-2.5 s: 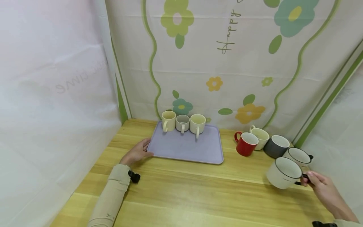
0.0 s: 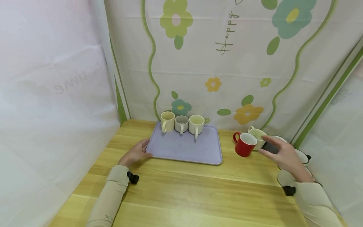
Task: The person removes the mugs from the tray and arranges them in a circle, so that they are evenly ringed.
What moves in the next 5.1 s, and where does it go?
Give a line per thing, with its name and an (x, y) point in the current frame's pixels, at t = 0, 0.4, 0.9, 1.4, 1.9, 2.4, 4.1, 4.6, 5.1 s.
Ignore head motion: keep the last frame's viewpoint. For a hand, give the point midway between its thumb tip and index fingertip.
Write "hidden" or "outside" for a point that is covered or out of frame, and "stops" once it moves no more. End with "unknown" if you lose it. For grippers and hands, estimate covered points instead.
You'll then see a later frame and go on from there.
wide cream mug with ring handle: (196, 124) (196, 124) (196, 124) (196, 124) (196, 131) (208, 141) hidden hidden (281, 185)
right hand: (262, 145) (218, 135) (198, 133) (195, 131) (204, 134) (221, 146) unknown

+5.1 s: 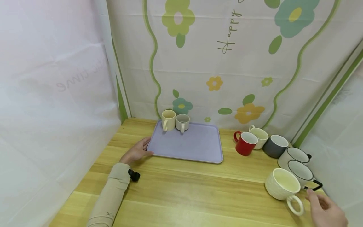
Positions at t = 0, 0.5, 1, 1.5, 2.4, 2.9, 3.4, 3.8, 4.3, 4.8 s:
short grey-white mug: (182, 122) (182, 122) (182, 122) (182, 122) (183, 122) (184, 133) (204, 141) (234, 157) (252, 170) (254, 173)
right hand: (310, 195) (271, 162) (216, 142) (190, 130) (181, 129) (187, 138) (209, 145) (240, 163) (255, 178) (256, 182)

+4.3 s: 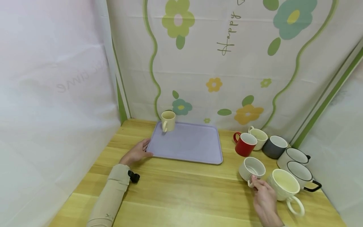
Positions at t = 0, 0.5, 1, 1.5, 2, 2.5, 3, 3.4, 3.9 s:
right hand: (255, 179) (256, 183) (257, 184) (259, 184) (260, 183) (214, 151) (178, 131) (169, 128) (162, 127)

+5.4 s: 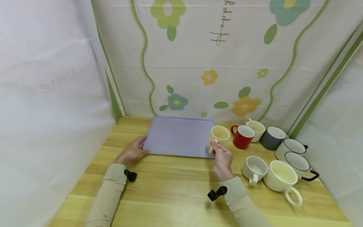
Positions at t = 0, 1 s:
tall pale yellow mug: (218, 138) (240, 147)
right hand: (212, 141) (230, 146)

